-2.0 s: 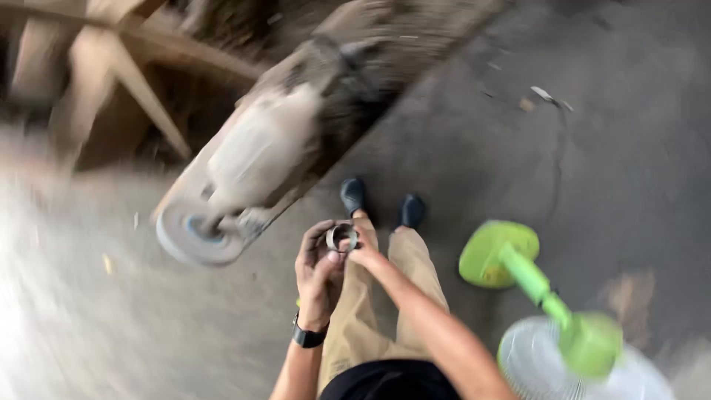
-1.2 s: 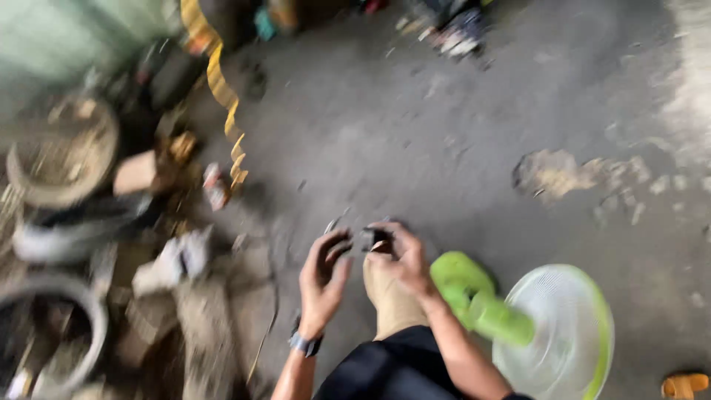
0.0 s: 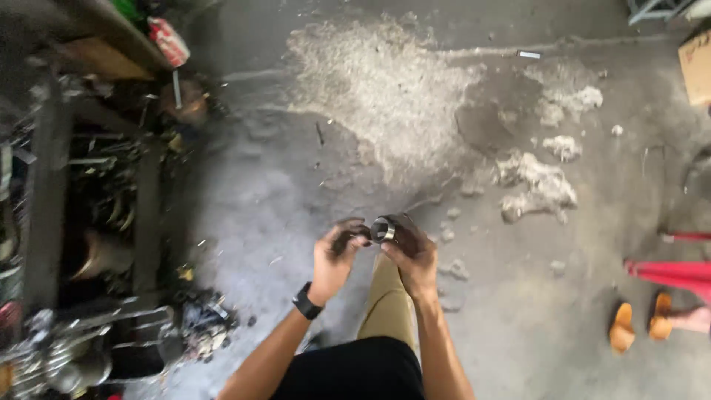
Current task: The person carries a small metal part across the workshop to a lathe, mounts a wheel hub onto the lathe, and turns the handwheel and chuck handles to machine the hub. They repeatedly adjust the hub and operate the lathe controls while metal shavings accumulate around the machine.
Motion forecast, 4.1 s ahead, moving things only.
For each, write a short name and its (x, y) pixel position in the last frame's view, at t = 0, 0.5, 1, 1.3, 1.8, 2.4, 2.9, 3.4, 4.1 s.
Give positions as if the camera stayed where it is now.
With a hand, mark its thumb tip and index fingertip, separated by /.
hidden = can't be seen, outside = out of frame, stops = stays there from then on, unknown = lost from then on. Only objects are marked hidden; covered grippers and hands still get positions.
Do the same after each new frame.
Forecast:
small metal ring bushing: (382, 230) outside outside outside outside outside outside outside outside
left hand: (362, 239)/(362, 222) outside outside outside outside outside outside outside outside
right hand: (383, 245)/(392, 217) outside outside outside outside outside outside outside outside

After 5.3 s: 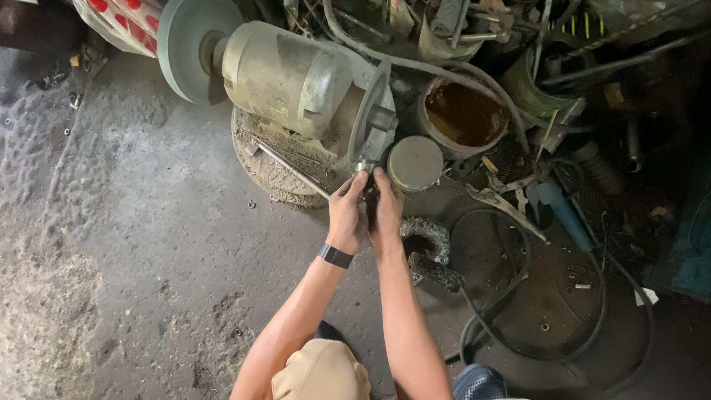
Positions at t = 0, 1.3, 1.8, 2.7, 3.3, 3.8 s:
left hand: (361, 175)/(369, 171) (352, 167)/(363, 168) stops
right hand: (379, 170)/(372, 168) (367, 165)/(369, 162) stops

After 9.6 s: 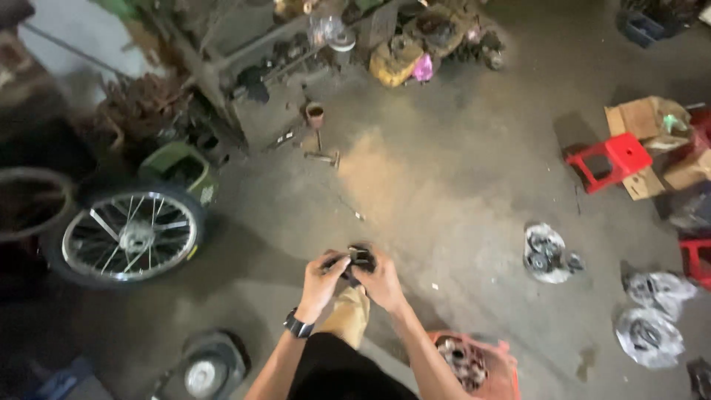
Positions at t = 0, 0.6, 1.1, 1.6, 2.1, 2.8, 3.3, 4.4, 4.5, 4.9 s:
small metal ring bushing: (358, 256) (427, 57) outside outside outside outside outside hidden hidden hidden
left hand: (347, 258)/(349, 261) (428, 41)/(427, 46) outside outside outside outside outside (275, 31)/(283, 41) (275, 26)/(285, 34) (274, 16)/(280, 21)
right hand: (355, 268)/(354, 247) (432, 50)/(428, 40) outside outside outside outside outside outside outside outside

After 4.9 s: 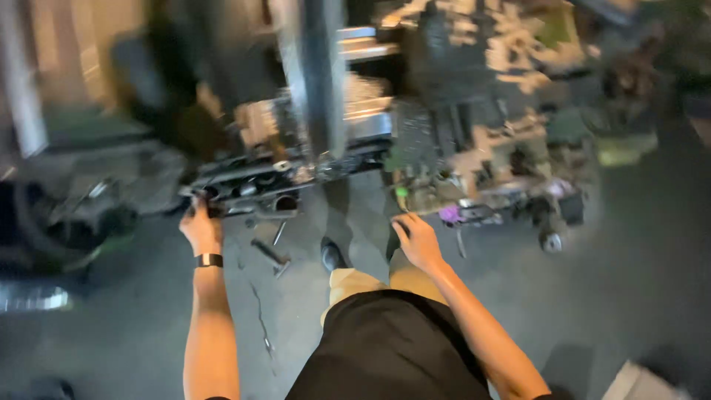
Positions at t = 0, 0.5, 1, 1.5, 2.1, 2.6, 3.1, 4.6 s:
large lathe handwheel: (491, 202) (491, 202) (470, 208) (475, 203) (466, 207) (456, 212) (474, 195) (464, 197)
lathe cross-slide crank with dial: (471, 210) (471, 210) (470, 216) (455, 217) (444, 223) (438, 226) (433, 221) (421, 224)
left hand: (193, 197)/(207, 198) (347, 217)/(361, 222) (484, 228)/(452, 217) (476, 230)/(433, 220) (466, 236)/(429, 221) (457, 238)/(424, 228) (455, 235)/(419, 224) (431, 246)/(423, 245)
right hand: (396, 225)/(396, 221) (523, 211)/(518, 209) (456, 225)/(459, 223) (443, 224)/(453, 223) (498, 211)/(490, 217) (445, 218)/(443, 213) (467, 215)/(459, 228) (507, 183)/(499, 189)

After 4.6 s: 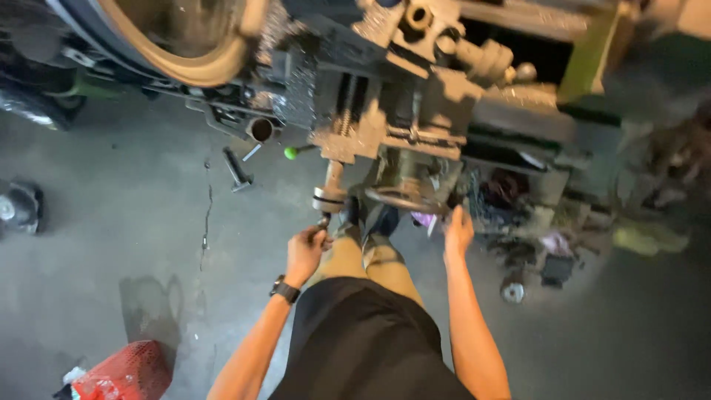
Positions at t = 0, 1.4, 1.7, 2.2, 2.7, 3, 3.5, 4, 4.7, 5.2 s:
left hand: (324, 231)/(323, 226) (336, 209)/(339, 210) (340, 207)/(340, 207) (344, 209)/(334, 209) (347, 209)/(322, 210) (348, 209)/(320, 211) (341, 229)/(324, 201) (342, 229)/(321, 207) (348, 229)/(315, 204) (346, 233)/(314, 206)
right hand: (458, 208)/(452, 210) (430, 202)/(443, 202) (429, 202)/(442, 203) (430, 203)/(441, 205) (430, 204)/(440, 204) (431, 204)/(439, 205) (432, 202)/(438, 204) (431, 203)/(437, 200) (435, 202)/(436, 200) (441, 201)/(441, 203)

